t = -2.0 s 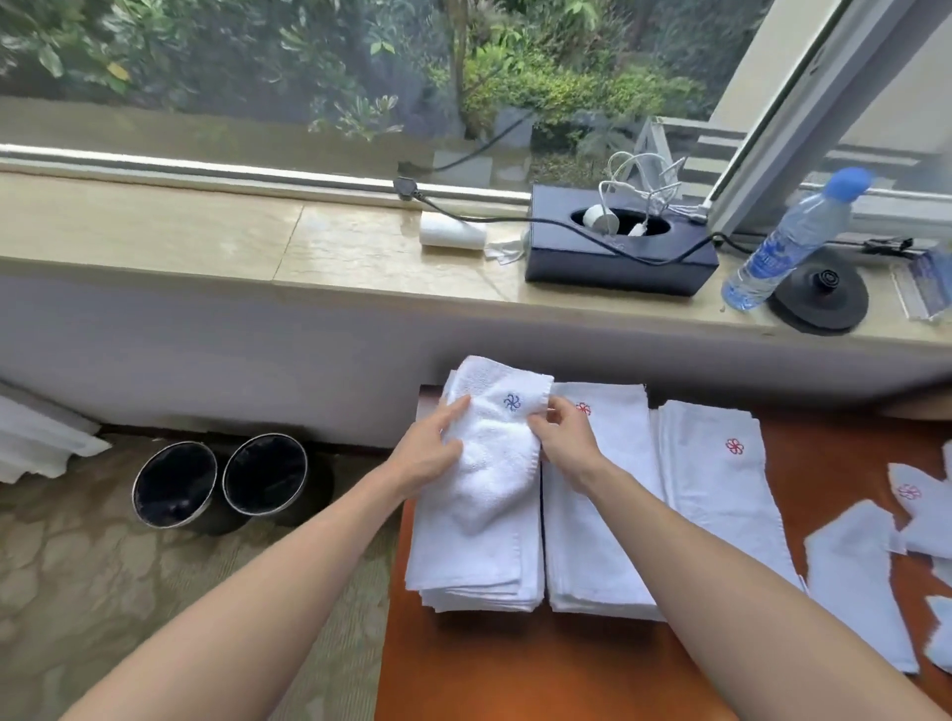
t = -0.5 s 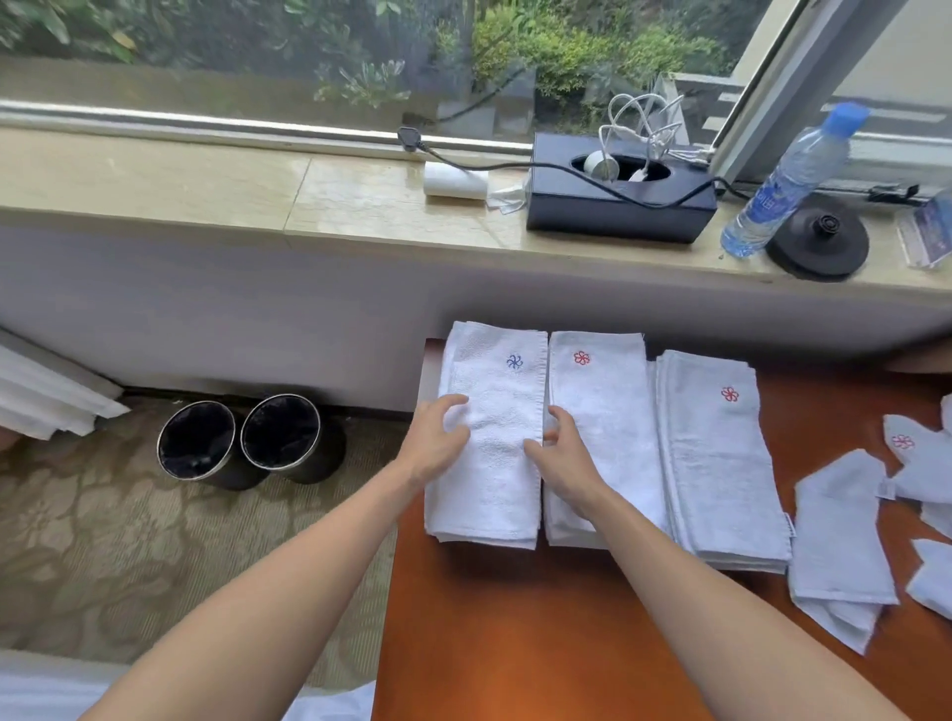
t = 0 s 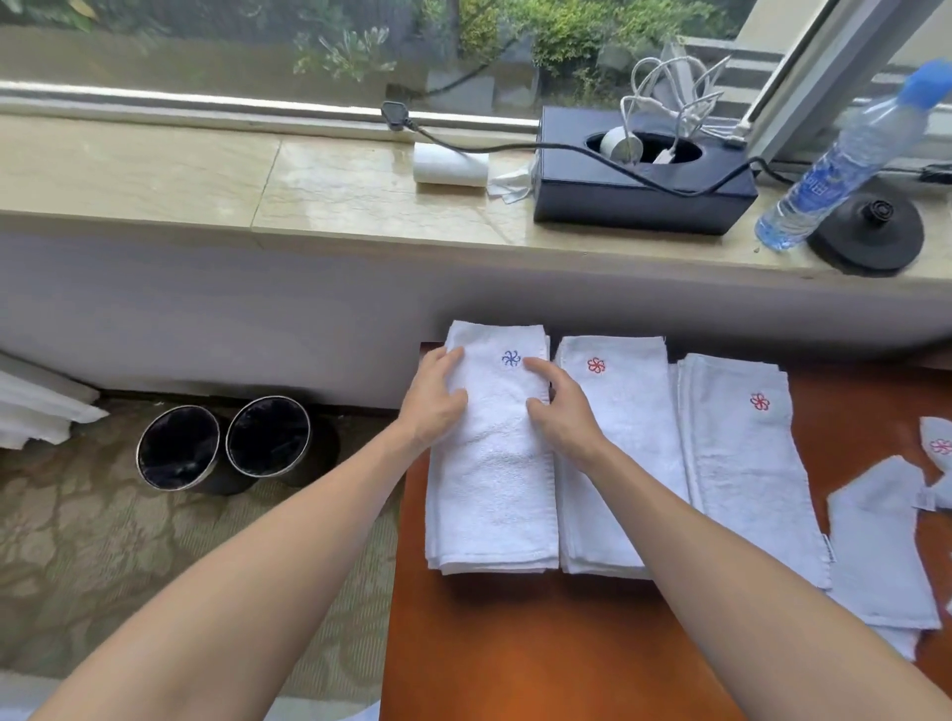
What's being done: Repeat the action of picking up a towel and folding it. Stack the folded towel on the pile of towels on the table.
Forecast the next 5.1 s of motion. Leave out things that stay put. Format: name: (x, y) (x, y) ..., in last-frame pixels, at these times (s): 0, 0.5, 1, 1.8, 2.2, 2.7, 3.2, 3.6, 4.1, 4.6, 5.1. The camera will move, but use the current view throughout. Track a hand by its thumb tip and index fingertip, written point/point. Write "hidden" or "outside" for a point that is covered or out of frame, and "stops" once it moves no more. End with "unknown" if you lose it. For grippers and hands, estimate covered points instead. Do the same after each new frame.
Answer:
left hand: (454, 391)/(457, 353) (464, 534)/(468, 482) (488, 636)/(488, 580) outside outside outside outside outside outside outside outside
right hand: (540, 407)/(529, 365) (534, 550)/(522, 515) (599, 656)/(581, 627) outside outside outside outside outside outside outside outside

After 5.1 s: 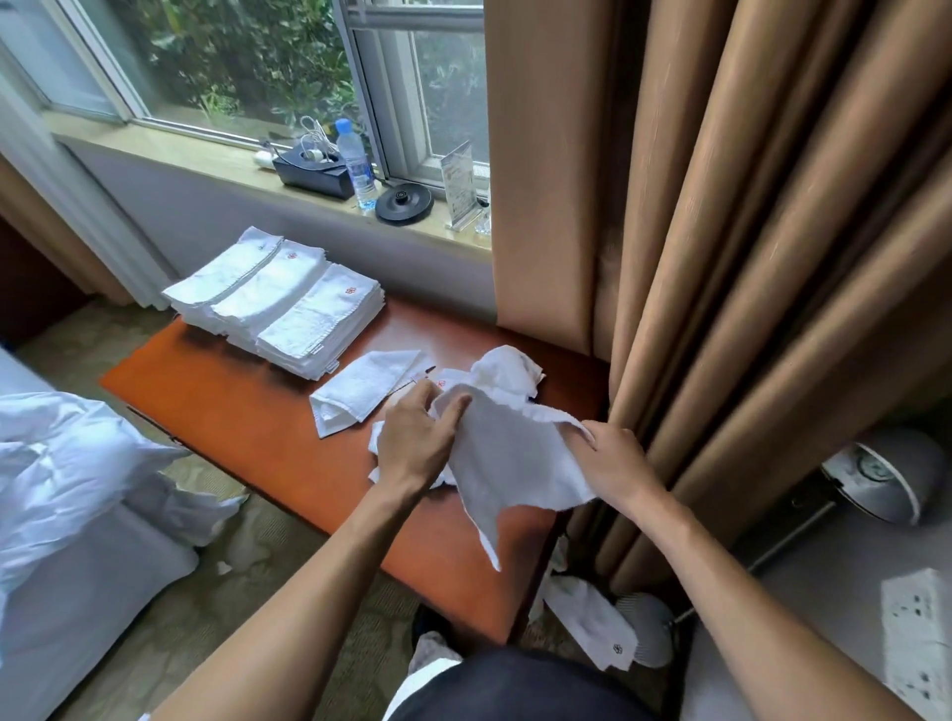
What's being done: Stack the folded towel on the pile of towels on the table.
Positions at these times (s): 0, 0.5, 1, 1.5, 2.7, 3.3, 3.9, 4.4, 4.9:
white towel with red flower: (509, 458) (525, 471) (549, 492) (548, 466) (529, 472) (529, 494) (609, 478) (534, 505) (537, 493)
left hand: (460, 394)/(440, 416) (513, 450)/(524, 437) (532, 454)/(535, 442) (528, 457)/(547, 448) (469, 437)/(485, 434) (515, 471)/(518, 453) (584, 479)/(572, 489) (555, 472)/(545, 465) (531, 461)/(529, 452)
right hand: (563, 421)/(593, 457) (531, 443)/(534, 447) (564, 454)/(553, 450) (548, 458)/(554, 461) (567, 461)/(578, 430) (529, 455)/(523, 444) (631, 464)/(637, 446) (587, 462)/(572, 460) (544, 482)/(544, 465)

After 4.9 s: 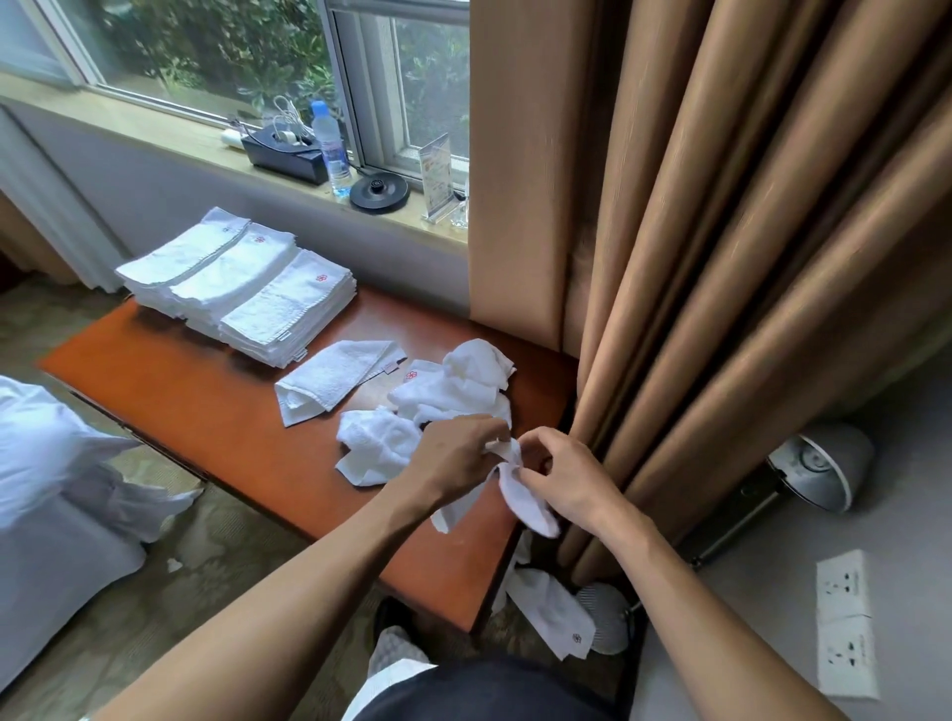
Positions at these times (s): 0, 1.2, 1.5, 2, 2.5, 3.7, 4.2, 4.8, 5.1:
white towel with red flower: (506, 483) (494, 483) (489, 466) (497, 482) (446, 458) (158, 345) (48, 336) (20, 286) (117, 264)
left hand: (502, 448)/(501, 440) (459, 422)/(460, 416) (461, 425)/(489, 416) (454, 435)/(480, 425) (395, 433)/(385, 446) (109, 319)/(107, 305) outside (3, 252)/outside (104, 228)/(95, 227)
right hand: (515, 469)/(516, 452) (498, 425)/(500, 415) (500, 427)/(495, 423) (493, 430)/(500, 407) (449, 412)/(445, 404) (206, 312)/(196, 313) (91, 279)/(93, 286) (67, 255)/(66, 257) (160, 243)/(162, 247)

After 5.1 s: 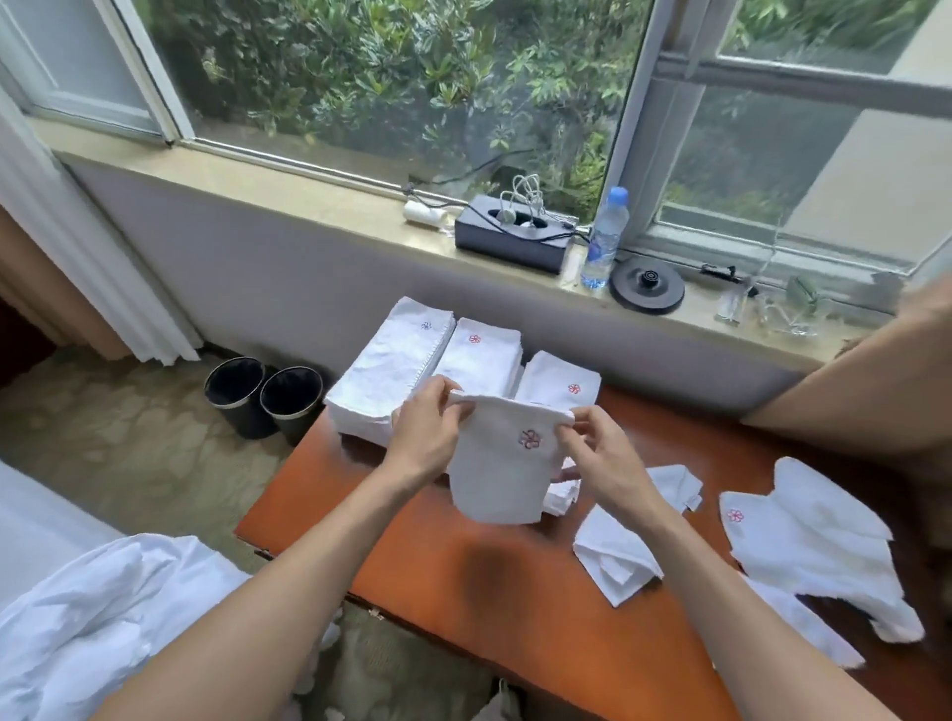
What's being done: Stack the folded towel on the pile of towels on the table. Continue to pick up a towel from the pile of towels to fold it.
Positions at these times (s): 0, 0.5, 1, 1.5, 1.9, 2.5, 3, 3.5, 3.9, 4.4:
white towel with red flower: (506, 458) (561, 410) (550, 413) (548, 424) stops
left hand: (466, 402)/(462, 404) (550, 339)/(551, 338) (540, 340)/(545, 339) (540, 346)/(543, 350) (530, 379)/(541, 358) (524, 401)/(535, 390) (508, 479)/(525, 457) (598, 588)/(622, 556) outside/(793, 697) (842, 693)/(854, 652)
right hand: (561, 424)/(558, 426) (623, 375)/(620, 374) (604, 362)/(602, 367) (600, 368)/(599, 376) (581, 406)/(606, 381) (572, 435)/(578, 416) (539, 510)/(560, 479) (640, 620)/(661, 583) outside outside

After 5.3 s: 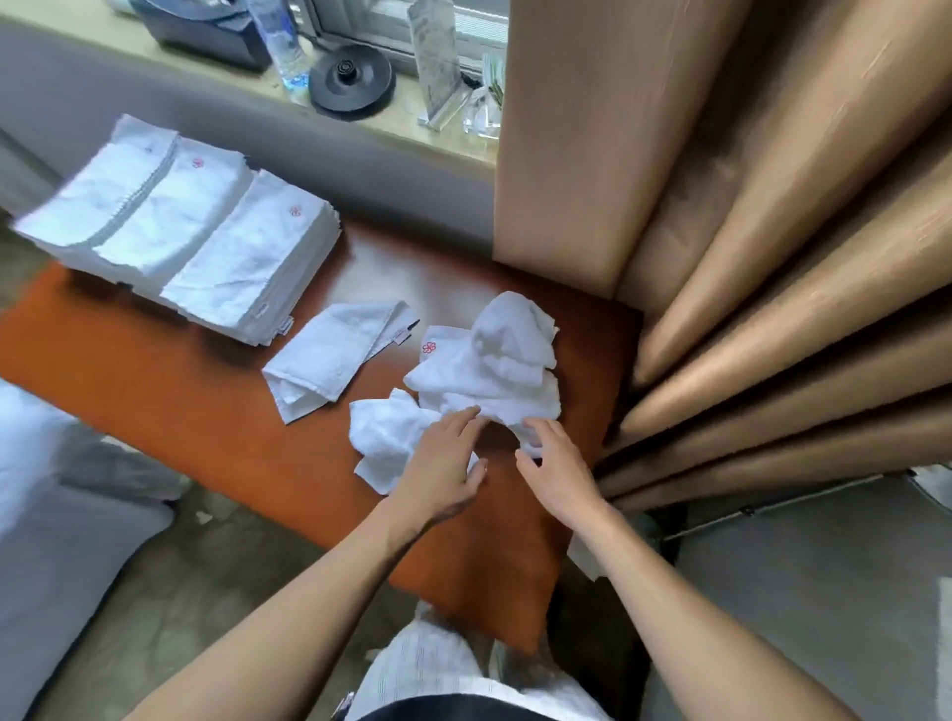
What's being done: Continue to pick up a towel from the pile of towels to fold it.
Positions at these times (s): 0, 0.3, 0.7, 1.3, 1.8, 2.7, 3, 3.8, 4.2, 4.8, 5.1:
white towel with red flower: (509, 357) (504, 358) (505, 363) (533, 378) (563, 379) (597, 518) (615, 533) (624, 582) (640, 569) (602, 510) (644, 513)
left hand: (484, 459)/(490, 412) (470, 459)/(470, 416) (474, 423)/(488, 378) (463, 372)/(461, 380) (485, 349)/(467, 357) (607, 502)/(627, 490) (638, 540)/(648, 511) (663, 561)/(668, 529) (669, 532)/(667, 538) (530, 481)/(513, 472) (595, 543)/(572, 464)
right hand: (520, 449)/(522, 420) (507, 435)/(506, 402) (521, 398)/(509, 390) (599, 344)/(583, 338) (680, 356)/(673, 342) (645, 510)/(636, 499) (663, 530)/(651, 516) (664, 573)/(664, 558) (676, 575)/(668, 566) (715, 548)/(712, 540) (718, 546)/(719, 524)

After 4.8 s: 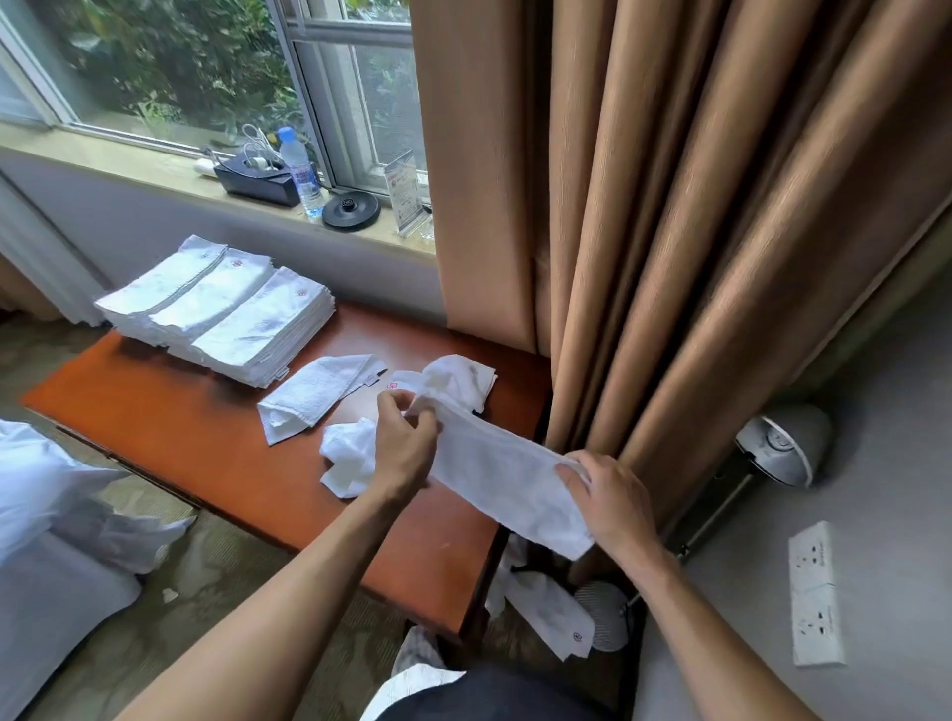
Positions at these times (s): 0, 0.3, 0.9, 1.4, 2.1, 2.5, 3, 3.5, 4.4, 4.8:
white towel with red flower: (503, 473) (530, 469) (563, 481) (561, 486) (554, 487) (528, 488) (430, 472) (284, 422) (67, 431) outside
left hand: (425, 405)/(415, 402) (473, 456)/(463, 409) (551, 440)/(541, 457) (537, 461)/(535, 424) (545, 438)/(539, 444) (507, 421)/(504, 426) (392, 412)/(390, 404) (286, 430)/(287, 391) (25, 375)/(50, 382) outside
right hand: (560, 464)/(563, 465) (544, 440)/(554, 438) (566, 455)/(586, 413) (577, 451)/(590, 454) (565, 452)/(576, 444) (565, 458)/(568, 457) (445, 427)/(443, 425) (280, 390)/(280, 384) (100, 382)/(113, 356) (13, 351)/(7, 362)

